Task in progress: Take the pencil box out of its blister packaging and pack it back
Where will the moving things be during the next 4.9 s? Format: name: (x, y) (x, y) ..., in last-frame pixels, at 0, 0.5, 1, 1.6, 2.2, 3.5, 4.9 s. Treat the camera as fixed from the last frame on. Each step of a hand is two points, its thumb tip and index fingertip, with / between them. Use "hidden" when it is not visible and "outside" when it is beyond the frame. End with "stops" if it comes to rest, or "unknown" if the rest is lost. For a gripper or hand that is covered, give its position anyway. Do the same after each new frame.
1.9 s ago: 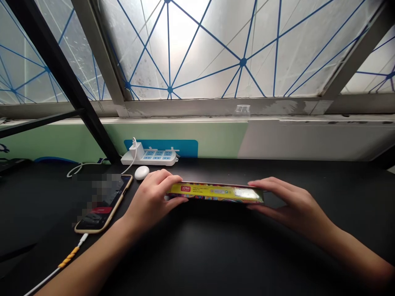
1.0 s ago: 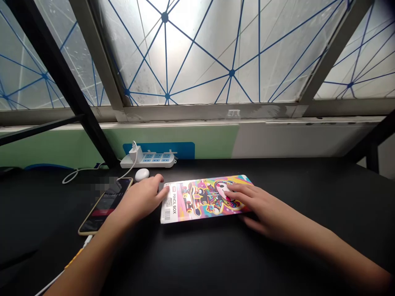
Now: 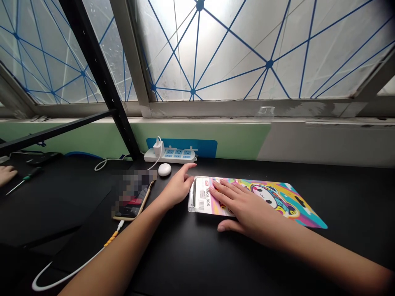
colorful cartoon pencil box with green interior: hidden (217, 193) (218, 191) (218, 191) (218, 191) (232, 184) (266, 215)
printed cardboard backing card: (252, 200) (315, 212) (311, 207) (331, 203) (254, 229) (248, 215) (248, 215)
clear plastic blister tray: (192, 195) (213, 193) (213, 192) (212, 188) (232, 183) stops
left hand: (193, 177)/(197, 166) (181, 173)/(185, 168) (223, 199)/(222, 183) (210, 190)/(212, 177) (229, 185)/(226, 174) (213, 175)/(211, 174) (222, 219)/(233, 210)
right hand: (217, 227)/(209, 189) (276, 214)/(260, 194) (283, 206)/(261, 191) (309, 199)/(288, 183) (203, 236)/(198, 219) (249, 192)/(243, 175) (303, 225)/(293, 215)

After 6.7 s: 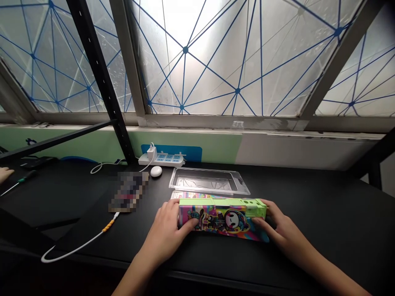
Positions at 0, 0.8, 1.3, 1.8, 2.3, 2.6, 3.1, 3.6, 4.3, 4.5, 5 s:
colorful cartoon pencil box with green interior: (222, 219) (195, 202) (189, 201) (204, 217) (215, 200) (217, 200) (212, 172) (208, 171) (212, 169) stops
printed cardboard backing card: (207, 196) (207, 196) (207, 196) (207, 196) (207, 196) (207, 196) (207, 196) (207, 196) (218, 204) (221, 207) (223, 222)
clear plastic blister tray: (209, 181) (209, 181) (209, 181) (209, 181) (209, 181) (209, 181) (209, 181) (209, 181) (211, 180) (203, 177) (201, 176)
left hand: (194, 217)/(187, 206) (197, 237)/(184, 191) (198, 235)/(188, 195) (191, 224)/(184, 194) (177, 210)/(183, 196) (191, 230)/(183, 190) (190, 184)/(187, 165) (186, 183)/(181, 167) (208, 186)/(202, 172) (199, 182)/(194, 171) (198, 180)/(192, 172)
right hand: (254, 216)/(252, 202) (223, 211)/(220, 202) (208, 197)/(213, 198) (248, 285)/(233, 241) (260, 223)/(252, 206) (251, 229)/(251, 203) (238, 186)/(238, 175) (228, 196)/(226, 179) (219, 245)/(205, 202) (218, 232)/(209, 208) (219, 207)/(228, 208)

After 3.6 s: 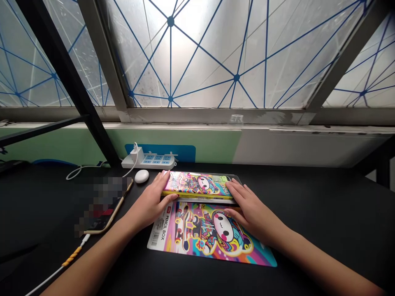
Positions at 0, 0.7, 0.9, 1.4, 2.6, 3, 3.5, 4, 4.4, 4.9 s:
colorful cartoon pencil box with green interior: (199, 185) (203, 187) (203, 187) (203, 187) (203, 187) (205, 205) (212, 213) (198, 212) hidden hidden
printed cardboard backing card: (210, 233) (212, 233) (215, 237) (219, 260) (275, 218) (273, 216) (266, 222) (277, 222) (229, 211) (229, 211)
clear plastic blister tray: (202, 196) (205, 190) (195, 185) (193, 185) (193, 204) (192, 206) (203, 215) (204, 215) (174, 210) hidden
left hand: (175, 192)/(170, 172) (202, 196)/(195, 177) (191, 190)/(186, 175) (190, 189)/(184, 177) (193, 199)/(198, 188) (199, 205)/(199, 189) (174, 177)/(194, 183) (171, 180)/(184, 172) (167, 176)/(178, 167) (180, 186)/(175, 170)
right hand: (226, 207)/(224, 185) (215, 286)/(198, 218) (214, 263)/(203, 225) (215, 224)/(226, 224) (249, 197)/(255, 203) (249, 195)/(257, 201) (242, 199)/(249, 205) (255, 203)/(253, 196) (208, 196)/(210, 190) (247, 188)/(246, 187)

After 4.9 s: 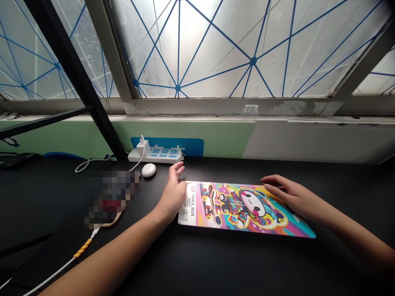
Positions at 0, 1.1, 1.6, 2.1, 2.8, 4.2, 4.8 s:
colorful cartoon pencil box with green interior: hidden hidden (236, 198) (230, 204) (234, 200) hidden hidden
printed cardboard backing card: (242, 208) (235, 201) (235, 207) (235, 227) (235, 179) (227, 199) (233, 195)
clear plastic blister tray: hidden hidden (236, 198) (231, 206) (235, 200) hidden hidden
left hand: (189, 181)/(184, 164) (199, 176)/(195, 176) (212, 207)/(197, 207) (209, 221)/(212, 189) (213, 203)/(204, 168) (207, 223)/(199, 191) (201, 220)/(196, 189)
right hand: (263, 184)/(260, 183) (268, 190)/(275, 188) (274, 212)/(287, 216) (267, 231)/(248, 207) (260, 207)/(262, 182) (198, 232)/(189, 194) (222, 235)/(206, 194)

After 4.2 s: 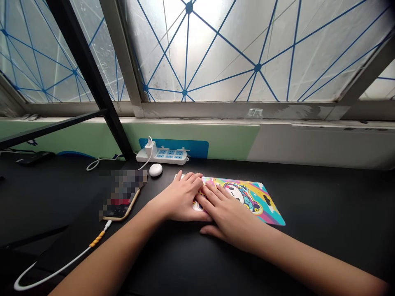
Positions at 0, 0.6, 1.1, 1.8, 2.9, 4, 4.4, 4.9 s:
printed cardboard backing card: (231, 200) (237, 196) (238, 196) (258, 201) (311, 207) (229, 228) (225, 229) (225, 229)
clear plastic blister tray: hidden hidden hidden hidden (210, 189) (223, 187) (219, 189) (219, 189)
left hand: (212, 220)/(205, 191) (206, 218)/(201, 189) (206, 218)/(201, 189) (214, 213)/(214, 178) (191, 201)/(193, 176) (207, 190)/(203, 175) (206, 190)/(204, 176) (206, 190)/(202, 169)
right hand: (203, 230)/(195, 193) (226, 232)/(211, 193) (238, 235)/(220, 195) (224, 213)/(218, 191) (275, 202)/(252, 192) (186, 239)/(184, 240) (218, 188)/(222, 179) (222, 193)/(223, 178)

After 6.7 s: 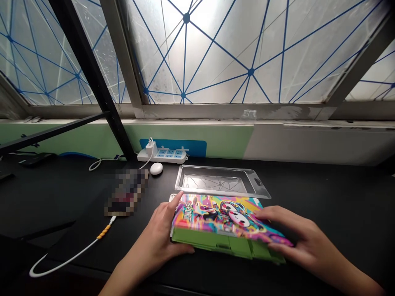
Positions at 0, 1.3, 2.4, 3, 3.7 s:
left hand: (189, 247)/(182, 193) (190, 222)/(184, 205) (190, 236)/(190, 200) (187, 236)/(186, 198) (188, 235)/(176, 189)
right hand: (266, 239)/(256, 218) (263, 218)/(268, 226) (221, 201)/(219, 203) outside/(260, 216) (263, 240)/(261, 207)

